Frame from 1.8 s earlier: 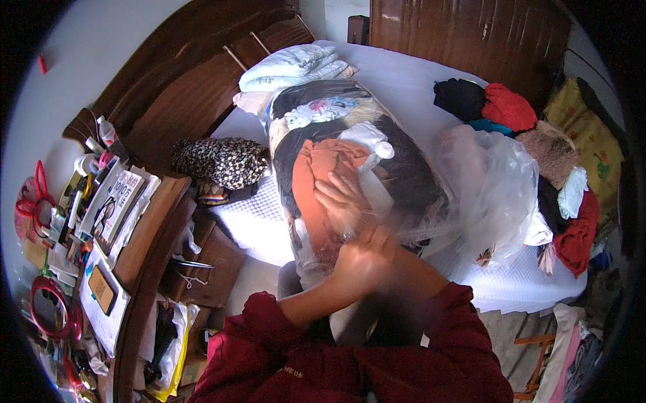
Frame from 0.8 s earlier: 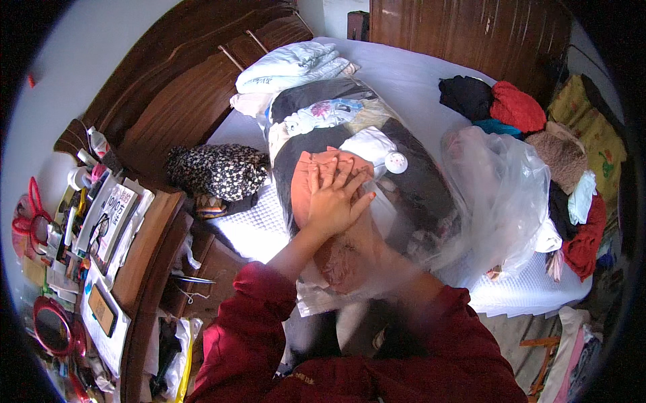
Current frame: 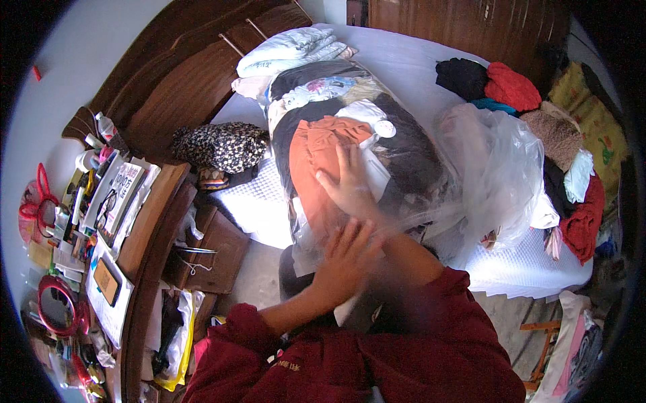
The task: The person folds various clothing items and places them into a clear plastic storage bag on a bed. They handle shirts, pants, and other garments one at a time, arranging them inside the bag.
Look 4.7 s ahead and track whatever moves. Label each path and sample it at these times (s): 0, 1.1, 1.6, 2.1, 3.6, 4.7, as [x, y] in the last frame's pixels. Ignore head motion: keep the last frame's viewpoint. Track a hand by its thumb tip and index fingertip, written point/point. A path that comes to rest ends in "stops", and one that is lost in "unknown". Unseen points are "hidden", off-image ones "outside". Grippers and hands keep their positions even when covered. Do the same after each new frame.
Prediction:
translucent white plastic bag: [490, 171] [490, 171] [501, 172] [498, 171] [488, 157] [495, 178]
left hand: [371, 265]/[380, 232] [380, 255]/[386, 233] [357, 183]/[346, 155] [475, 184]/[481, 157] [443, 112]/[447, 108] [454, 284]/[458, 284]
right hand: [323, 173]/[340, 142] [337, 172]/[339, 151] [507, 223]/[509, 217] [456, 200]/[454, 189] [458, 132]/[464, 132] [437, 309]/[473, 261]

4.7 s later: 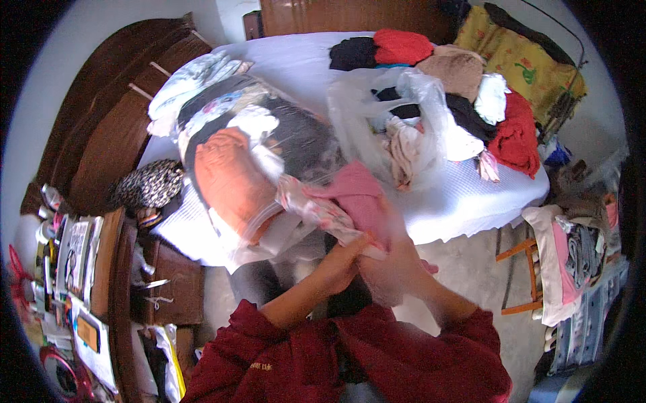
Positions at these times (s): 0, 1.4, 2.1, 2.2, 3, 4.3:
pink and white floral garment: [338, 207] [350, 239] [409, 234] [406, 238] [334, 241] [259, 156]
left hand: [366, 231]/[377, 231] [348, 248]/[342, 227] [335, 243]/[352, 251] [343, 244]/[366, 256] [341, 273]/[331, 258] [284, 206]/[284, 198]
right hand: [358, 259]/[378, 203] [376, 238]/[355, 225] [448, 197]/[426, 185] [447, 204]/[424, 193] [347, 242]/[329, 239] [246, 151]/[255, 127]

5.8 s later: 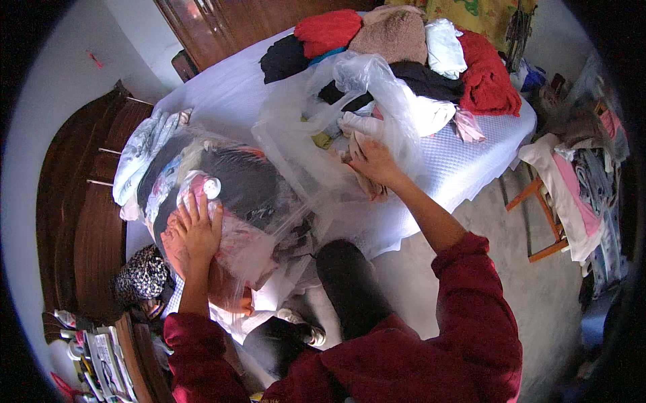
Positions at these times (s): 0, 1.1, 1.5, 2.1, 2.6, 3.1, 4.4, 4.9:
olive green garment: [323, 139] [319, 123] [318, 118] [327, 134] [359, 135] [319, 267] [336, 271] [349, 299]
left hand: [219, 212]/[200, 194] [215, 224]/[195, 203] [222, 219]/[199, 201] [220, 214]/[200, 197] [221, 211]/[201, 195] [316, 295]/[322, 268] [346, 284]/[347, 269] [347, 287]/[360, 273]
right hand: [354, 157]/[362, 148] [304, 124]/[310, 113] [311, 121]/[313, 108] [315, 108]/[317, 108] [383, 123]/[369, 122] [360, 277]/[357, 245] [348, 303]/[348, 257] [369, 267]/[367, 250]

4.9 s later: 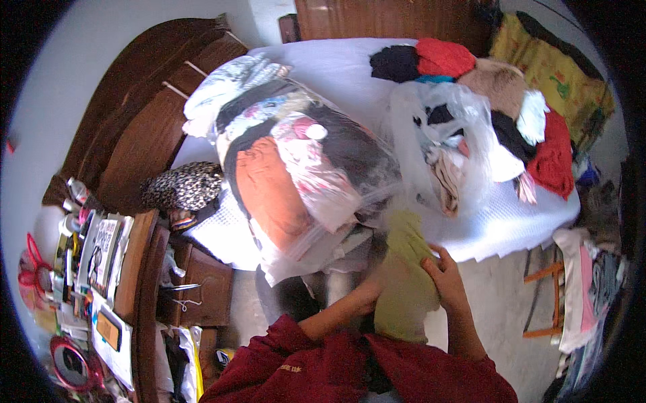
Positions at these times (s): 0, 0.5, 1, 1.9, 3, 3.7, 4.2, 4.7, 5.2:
olive green garment: [406, 277] [405, 275] [391, 280] [333, 148] [343, 160] stops
left hand: [404, 269]/[411, 264] [406, 256]/[413, 262] [369, 233]/[375, 212] [356, 208]/[359, 197] [340, 182]/[335, 159] [314, 269]/[287, 237] [304, 276]/[271, 252] [281, 260]/[285, 262] [287, 262]/[294, 267]
right hand: [427, 259]/[427, 246] [406, 269]/[421, 244] [383, 249]/[382, 240] [321, 163]/[329, 144] [351, 198]/[353, 169] [363, 218]/[370, 196] [318, 252]/[325, 236] [289, 246]/[295, 221] [286, 220]/[292, 207]

